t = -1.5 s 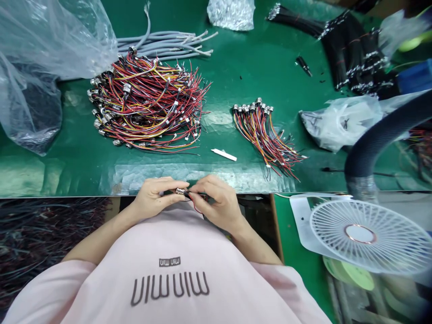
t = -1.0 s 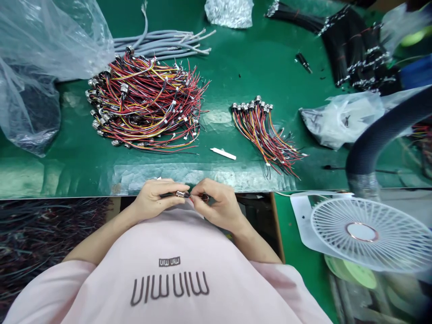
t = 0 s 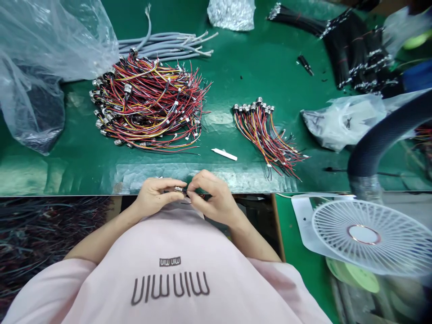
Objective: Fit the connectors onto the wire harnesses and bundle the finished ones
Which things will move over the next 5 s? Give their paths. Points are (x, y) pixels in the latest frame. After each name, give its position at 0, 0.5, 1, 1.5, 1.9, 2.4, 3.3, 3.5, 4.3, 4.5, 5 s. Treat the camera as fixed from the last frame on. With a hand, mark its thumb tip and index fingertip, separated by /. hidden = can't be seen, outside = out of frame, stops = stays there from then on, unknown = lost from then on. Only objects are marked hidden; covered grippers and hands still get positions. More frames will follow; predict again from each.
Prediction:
left hand: (184, 194)/(186, 187) (187, 188)/(186, 184) (186, 196)/(186, 186) (186, 196)/(185, 187) (185, 191)/(185, 182) (186, 187)/(184, 184) (188, 194)/(187, 189) (188, 193)/(187, 187) (185, 187)/(185, 183) (184, 185)/(185, 182) (185, 183)/(184, 179)
right hand: (192, 190)/(191, 197) (195, 192)/(190, 194) (190, 192)/(187, 197) (190, 192)/(186, 197) (191, 193)/(191, 196) (199, 194)/(195, 197) (203, 194)/(192, 201) (200, 195)/(191, 198) (192, 189)/(188, 194) (197, 187)/(190, 187) (203, 188)/(200, 191)

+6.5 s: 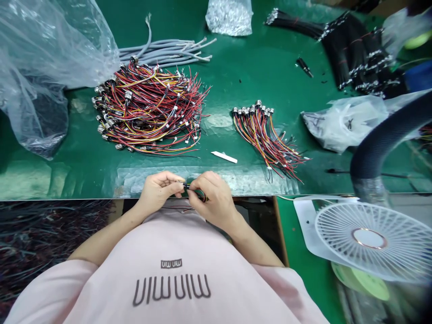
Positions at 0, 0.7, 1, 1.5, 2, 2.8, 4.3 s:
red, yellow and black wire harness with metal connector: (188, 193) (188, 193) (188, 192) (190, 194) (190, 195) (189, 194) (273, 144)
left hand: (187, 184)/(183, 183) (183, 183)/(182, 182) (185, 184)/(182, 182) (187, 184)/(184, 184) (189, 187)/(185, 185) (186, 184)/(184, 183) (172, 180)/(177, 172)
right hand: (191, 188)/(192, 194) (191, 186)/(192, 192) (193, 188)/(191, 193) (195, 186)/(192, 191) (194, 186)/(192, 192) (192, 186)/(190, 188) (273, 123)/(273, 124)

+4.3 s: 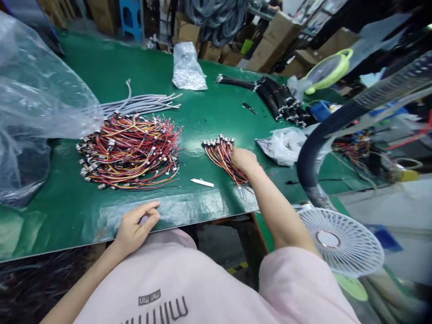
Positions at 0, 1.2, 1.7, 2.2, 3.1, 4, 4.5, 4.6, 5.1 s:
red, yellow and black wire harness with metal connector: hidden hidden (132, 182) (153, 215) (172, 211) (177, 230) (179, 221) (181, 219) (189, 219)
left hand: (155, 213)/(159, 204) (130, 185)/(126, 182) unknown
right hand: (234, 152)/(235, 152) (144, 185)/(145, 183) (143, 182)/(132, 176) (157, 222)/(162, 217) (181, 209)/(176, 203) (193, 215)/(197, 213) (197, 205)/(201, 206) (190, 210)/(194, 210) (215, 205)/(218, 206)

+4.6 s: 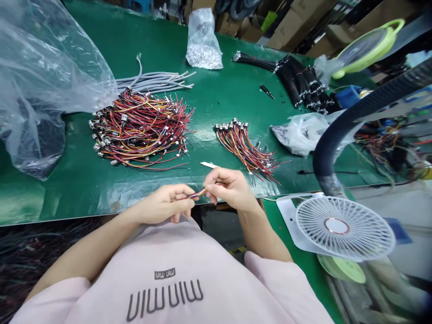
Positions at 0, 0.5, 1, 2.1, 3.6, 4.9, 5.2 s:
red, yellow and black wire harness with metal connector: (194, 195) (203, 195) (196, 196) (192, 207) (188, 210) (185, 206) (188, 206)
left hand: (195, 203)/(194, 204) (182, 204)/(175, 215) (183, 205)/(180, 214) (184, 206)/(191, 199) (184, 212)/(182, 205) (179, 208)/(181, 199) (179, 205)/(180, 198)
right hand: (205, 187)/(208, 188) (231, 183)/(233, 184) (226, 187)/(222, 173) (194, 207)/(192, 213) (193, 210)/(191, 217) (190, 205)/(186, 210) (193, 204)/(191, 208)

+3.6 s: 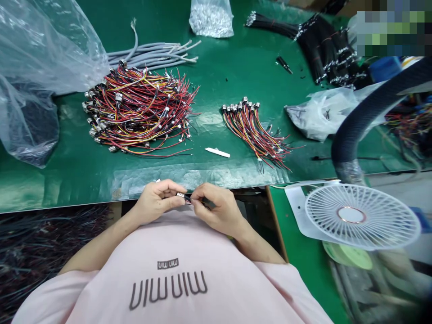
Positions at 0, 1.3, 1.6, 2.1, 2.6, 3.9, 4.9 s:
left hand: (187, 200)/(185, 193) (181, 196)/(184, 186) (181, 193)/(183, 186) (180, 192)/(182, 185) (180, 184)/(179, 185) (184, 187)/(181, 186) (180, 181)/(177, 188)
right hand: (196, 198)/(194, 205) (193, 193)/(189, 198) (196, 192)/(194, 196) (202, 196)/(199, 199) (201, 194)/(199, 196) (193, 188)/(191, 193) (198, 192)/(190, 196)

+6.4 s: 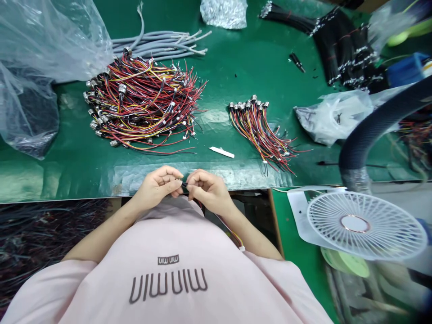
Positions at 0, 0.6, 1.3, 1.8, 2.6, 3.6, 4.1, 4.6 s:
red, yellow and black wire harness with metal connector: (201, 200) (200, 206) (201, 212) (200, 210) (202, 202) (197, 197) (215, 189) (329, 97)
left hand: (184, 182)/(180, 180) (178, 175)/(176, 178) (176, 178)/(178, 180) (178, 176)/(176, 180) (181, 173)/(176, 178) (178, 184)/(185, 174) (180, 182)/(182, 167) (167, 176)/(169, 166)
right hand: (187, 188)/(190, 191) (183, 193)/(189, 186) (188, 192)/(186, 193) (185, 186)/(184, 188) (186, 189)/(182, 180) (190, 191)/(185, 191) (215, 188)/(214, 196) (322, 96)/(314, 101)

